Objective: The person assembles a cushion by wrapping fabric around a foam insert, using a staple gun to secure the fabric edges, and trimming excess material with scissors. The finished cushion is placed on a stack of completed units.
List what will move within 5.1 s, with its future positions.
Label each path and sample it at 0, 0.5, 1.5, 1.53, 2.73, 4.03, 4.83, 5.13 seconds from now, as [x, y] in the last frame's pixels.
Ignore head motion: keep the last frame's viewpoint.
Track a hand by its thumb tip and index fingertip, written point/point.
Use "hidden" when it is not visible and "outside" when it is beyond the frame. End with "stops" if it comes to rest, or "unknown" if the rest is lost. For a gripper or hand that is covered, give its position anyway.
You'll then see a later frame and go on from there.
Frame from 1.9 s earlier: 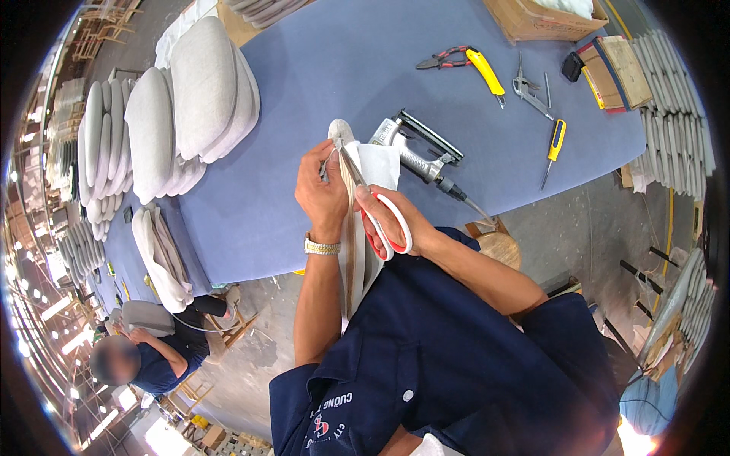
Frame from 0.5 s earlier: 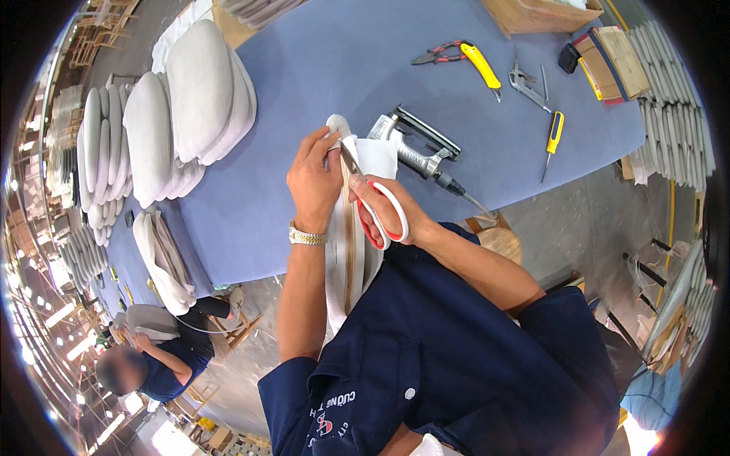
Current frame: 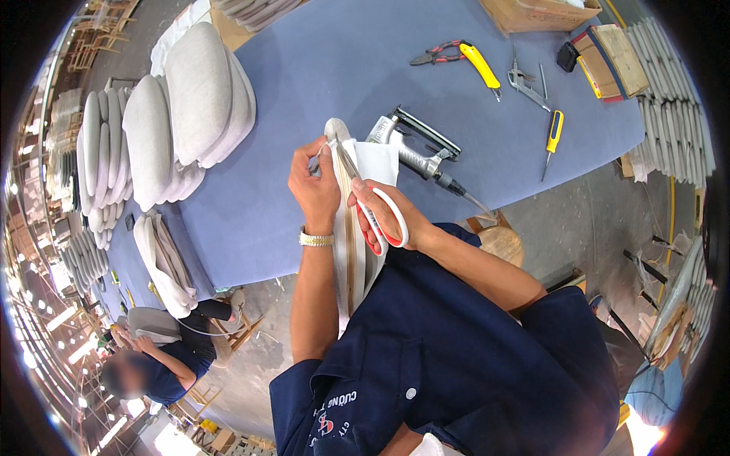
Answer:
fabric-covered cushion panel: [352, 222] [353, 224] [367, 230] [367, 230] [302, 266] [273, 282] [264, 280] [257, 278]
red and white scissors: [367, 198] [366, 198] [432, 178] [438, 170] [371, 105] [252, 203] [308, 245] [316, 274]
left hand: [326, 148]/[323, 146] [333, 154]/[330, 150] [317, 250]/[319, 250] [322, 260]/[324, 262] [223, 352]/[240, 311] [246, 286]/[210, 254] [220, 264]/[207, 277] [220, 262]/[198, 281]
right hand: [359, 176]/[353, 208] [354, 177]/[351, 206] [422, 174]/[417, 186] [432, 165]/[425, 178] [355, 111]/[356, 108] [253, 226]/[234, 218] [303, 299]/[291, 244] [320, 318]/[311, 267]

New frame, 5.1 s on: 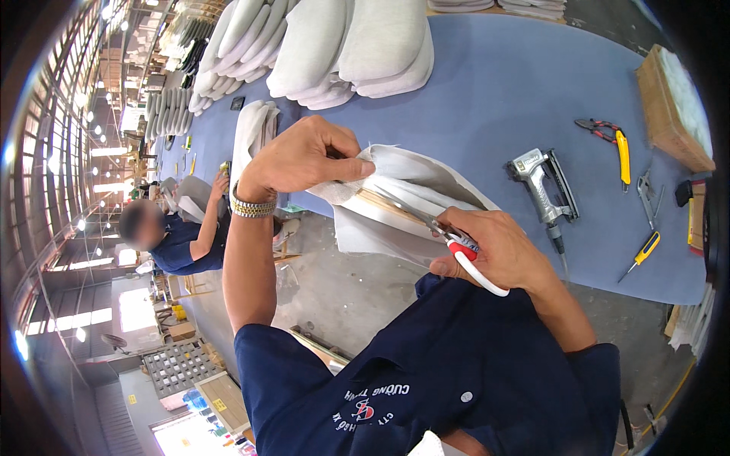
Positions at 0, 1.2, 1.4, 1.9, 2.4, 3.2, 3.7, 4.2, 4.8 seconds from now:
red and white scissors: [447, 237] [428, 240] [430, 241] [426, 239] [424, 234] [429, 237] [516, 182] [590, 186] [594, 196]
left hand: [370, 171]/[331, 174] [379, 180]/[339, 181] [381, 178]/[340, 179] [381, 175]/[344, 181] [380, 174]/[346, 182] [376, 168]/[336, 179] [377, 152]/[349, 167] [386, 135]/[358, 152] [389, 100]/[390, 138]
right hand: [430, 276]/[442, 229] [409, 264]/[423, 226] [409, 275]/[425, 231] [400, 272]/[421, 227] [404, 256]/[420, 219] [411, 278]/[430, 232] [499, 193]/[510, 158] [580, 184]/[587, 168] [398, 159]/[402, 143]

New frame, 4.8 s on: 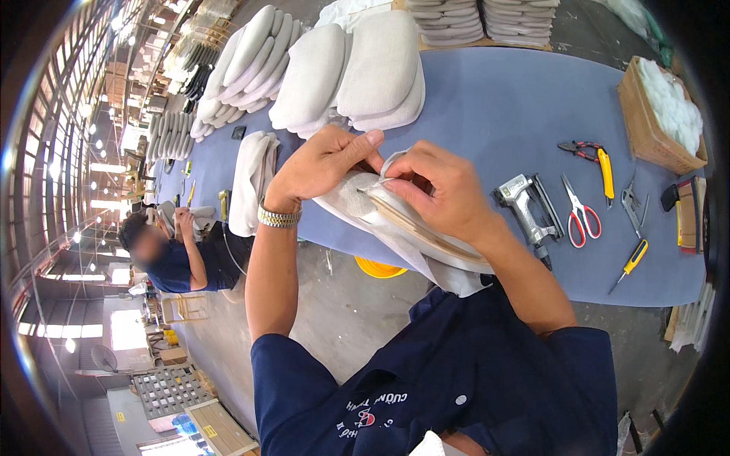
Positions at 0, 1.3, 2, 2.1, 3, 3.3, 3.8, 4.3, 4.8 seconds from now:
fabric-covered cushion panel: [405, 228] [429, 233] [411, 214] [417, 208] [457, 256] [465, 251] [461, 245] stops
left hand: [382, 135]/[383, 169] [335, 98]/[344, 160] [293, 106]/[343, 123] [321, 131]/[338, 110] [457, 287]/[449, 244] [450, 281]/[442, 230] [486, 244]/[486, 184] [484, 224]/[495, 178] [484, 224]/[497, 193]
right hand: [390, 188]/[393, 174] outside [441, 233]/[437, 203] [446, 221]/[442, 207] [484, 262]/[489, 255] [509, 220]/[522, 200] [493, 201]/[498, 192] [497, 202]/[498, 196] [500, 198]/[519, 184]

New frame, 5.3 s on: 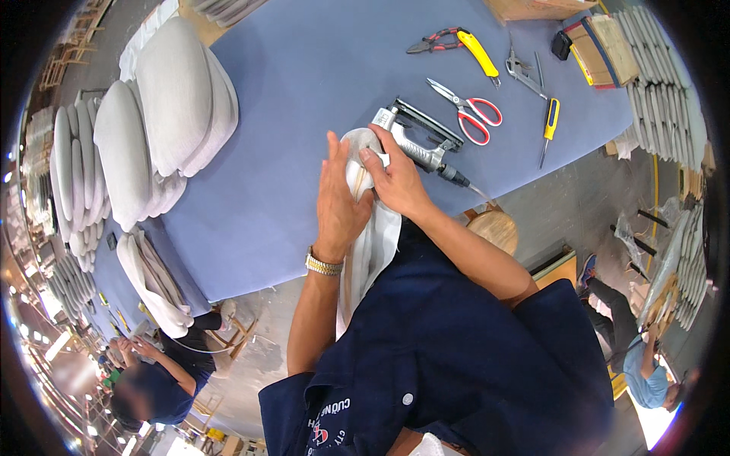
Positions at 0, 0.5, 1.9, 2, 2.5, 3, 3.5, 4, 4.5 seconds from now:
silver pneumatic staple gun: [417, 138] [413, 137] [411, 190] [410, 189] [405, 191] [394, 187] [399, 191] [393, 192] [389, 188]
left hand: [367, 189]/[346, 140] [358, 184]/[349, 145] [366, 190]/[361, 152] [365, 190]/[360, 153] [355, 191]/[349, 153] [349, 192]/[343, 155] [348, 194]/[343, 155] [348, 192]/[344, 155] [347, 186]/[331, 143]
right hand: [362, 152]/[372, 127] [396, 151]/[405, 126] [406, 203]/[409, 179] [405, 205]/[407, 180] [399, 208]/[401, 177] [392, 205]/[393, 177] [392, 208]/[395, 182] [387, 210]/[391, 182] [386, 206]/[388, 174]

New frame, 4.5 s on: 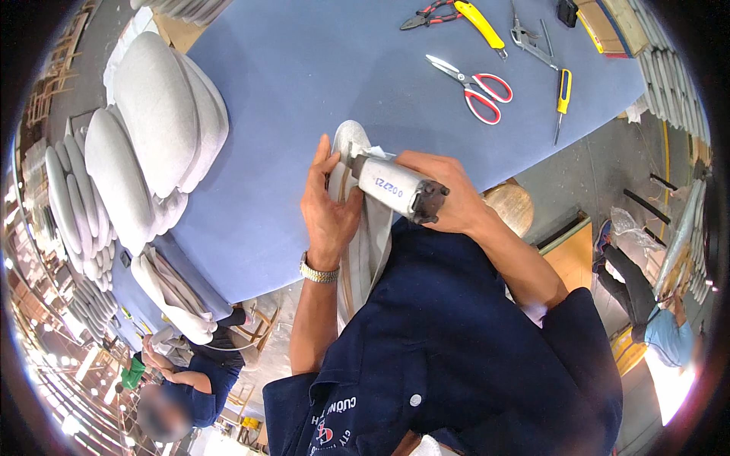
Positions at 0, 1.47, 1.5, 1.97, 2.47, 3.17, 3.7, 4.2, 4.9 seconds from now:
fabric-covered cushion panel: [363, 228] [364, 226] [365, 225] [371, 221] [379, 228] [401, 210] [335, 275] [317, 303] [330, 283]
silver pneumatic staple gun: [398, 188] [403, 171] [407, 173] [445, 141] [434, 216] stops
left hand: [352, 185]/[329, 143] [358, 182]/[342, 138] [358, 183]/[341, 138] [366, 181]/[334, 143] [342, 212]/[314, 188] [351, 302]/[348, 292] [287, 344]/[279, 316] [276, 365]/[292, 321] [360, 304]/[306, 313]
right hand: [396, 208]/[396, 173] [404, 187]/[404, 160] [406, 186]/[407, 160] [443, 154]/[450, 123] [419, 142]/[411, 135] outside/[402, 455] [359, 267]/[315, 252] [330, 298]/[292, 301] [278, 291]/[283, 280]

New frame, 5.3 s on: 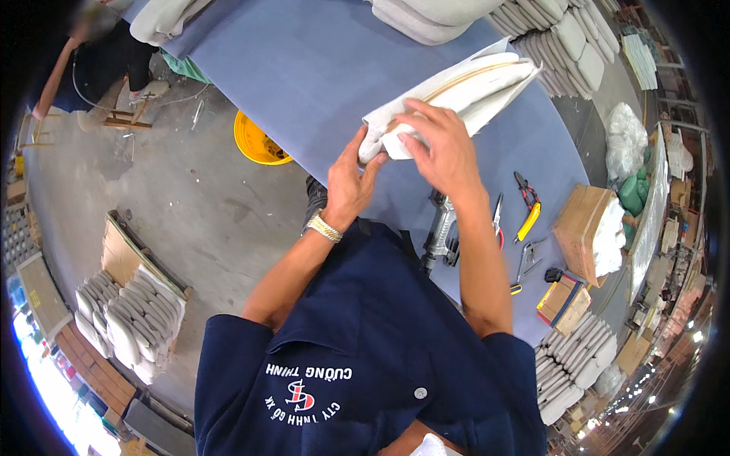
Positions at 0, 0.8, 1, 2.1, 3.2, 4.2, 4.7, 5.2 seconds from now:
fabric-covered cushion panel: [447, 100] [449, 141] [445, 141] [447, 130] [448, 107] [440, 105] [442, 112] [447, 111]
silver pneumatic staple gun: [443, 228] [443, 228] [443, 228] [443, 228] [443, 228] [445, 225] [461, 227] [433, 190]
left hand: [384, 156]/[361, 128] [389, 209]/[390, 178] [393, 210]/[394, 179] [393, 196]/[381, 159] [378, 166]/[368, 134] [371, 152]/[353, 133] [383, 163]/[358, 141] [378, 165]/[369, 137]
right hand: [400, 133]/[402, 119] [425, 179]/[433, 183] [439, 176]/[441, 188] [404, 180]/[416, 177] [391, 162]/[394, 150] [447, 225]/[462, 217] [449, 224]/[464, 216] [407, 205]/[418, 186]

